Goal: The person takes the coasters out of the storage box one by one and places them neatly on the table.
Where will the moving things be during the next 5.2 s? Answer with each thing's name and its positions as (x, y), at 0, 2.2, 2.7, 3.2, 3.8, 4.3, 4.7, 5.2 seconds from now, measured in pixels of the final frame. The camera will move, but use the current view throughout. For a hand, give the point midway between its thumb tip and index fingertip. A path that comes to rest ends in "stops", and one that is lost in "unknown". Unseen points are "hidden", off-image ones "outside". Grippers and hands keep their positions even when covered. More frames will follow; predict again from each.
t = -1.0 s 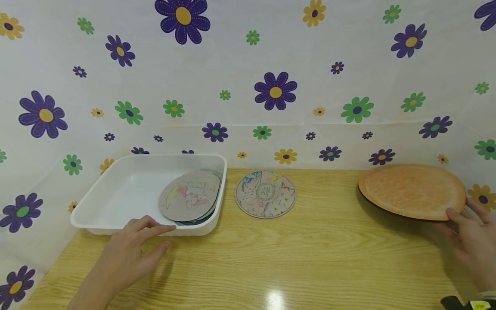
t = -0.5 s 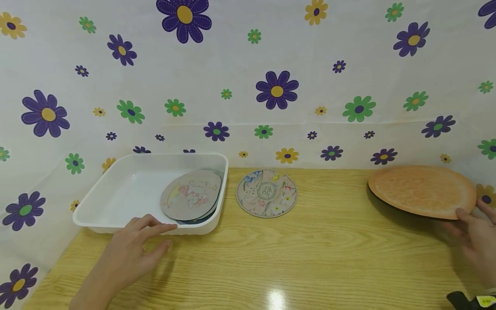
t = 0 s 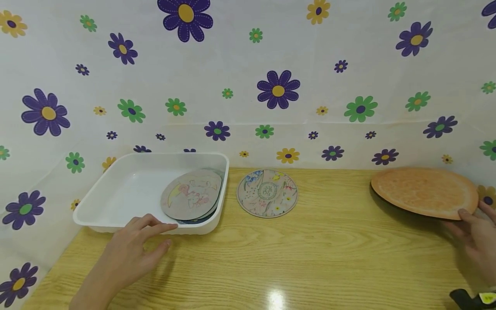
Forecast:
orange slice coaster: (424, 193) (414, 202) stops
right hand: (449, 199) (452, 211) (442, 212) unknown

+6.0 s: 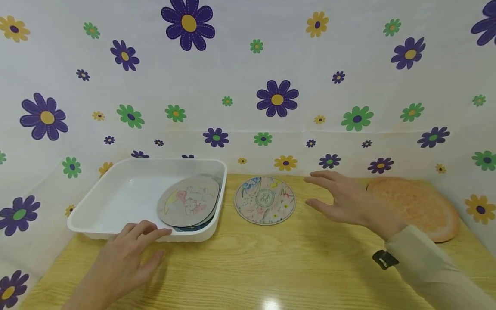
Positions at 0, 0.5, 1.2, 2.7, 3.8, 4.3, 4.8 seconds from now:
left hand: (166, 237) (169, 241) (171, 244) stops
right hand: (295, 189) (276, 190) (237, 193) (192, 191) (200, 182) stops

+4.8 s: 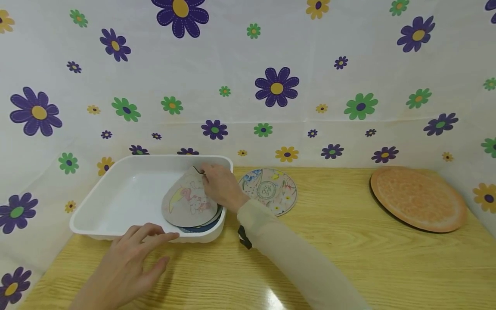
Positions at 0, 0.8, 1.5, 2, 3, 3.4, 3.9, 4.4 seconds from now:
pale unicorn coaster: (191, 198) (189, 197) (196, 192) (201, 187) (218, 180) (229, 178) (241, 175) (252, 175)
right hand: (197, 173) (201, 173) (214, 174) (221, 172) (243, 168) (253, 168) (266, 166) (275, 166)

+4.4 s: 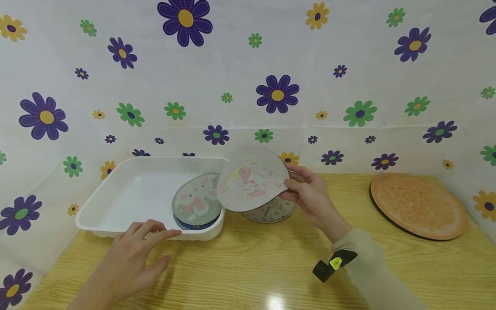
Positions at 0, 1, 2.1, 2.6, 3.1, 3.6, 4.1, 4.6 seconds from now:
pale unicorn coaster: (253, 179) (272, 181) (293, 183) (307, 185) (318, 189) (329, 193) (334, 197) (334, 205)
right hand: (276, 171) (294, 174) (314, 180) (326, 182) (336, 186) (346, 191) (351, 193) (348, 195)

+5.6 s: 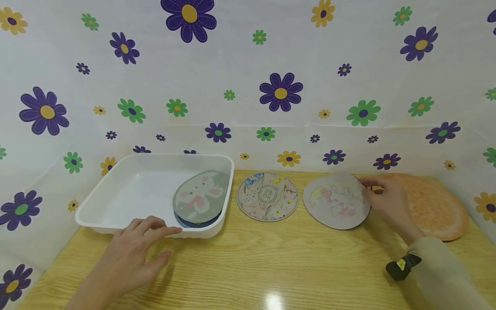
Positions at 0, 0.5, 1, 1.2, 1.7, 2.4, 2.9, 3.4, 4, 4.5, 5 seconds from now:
left hand: (172, 237) (172, 236) (172, 236) (172, 236) (172, 236) (172, 236) (172, 236) (173, 235) (171, 234) (160, 234) (161, 234)
right hand: (347, 183) (348, 184) (346, 184) (345, 182) (353, 182) (344, 196) (334, 198) (318, 198) (294, 195) (272, 192) (247, 190)

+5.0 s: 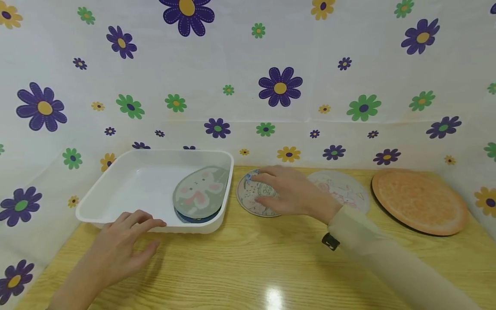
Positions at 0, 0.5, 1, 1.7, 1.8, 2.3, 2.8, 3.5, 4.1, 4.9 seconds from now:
green bunny coaster: (200, 192) (200, 192) (200, 192) (200, 192) (199, 187) (198, 187) (196, 185) (197, 180) (196, 187) (202, 183)
right hand: (246, 186) (212, 194) (194, 204) (192, 208) (192, 208) (197, 208) (194, 200) (185, 196) (192, 179) (205, 169)

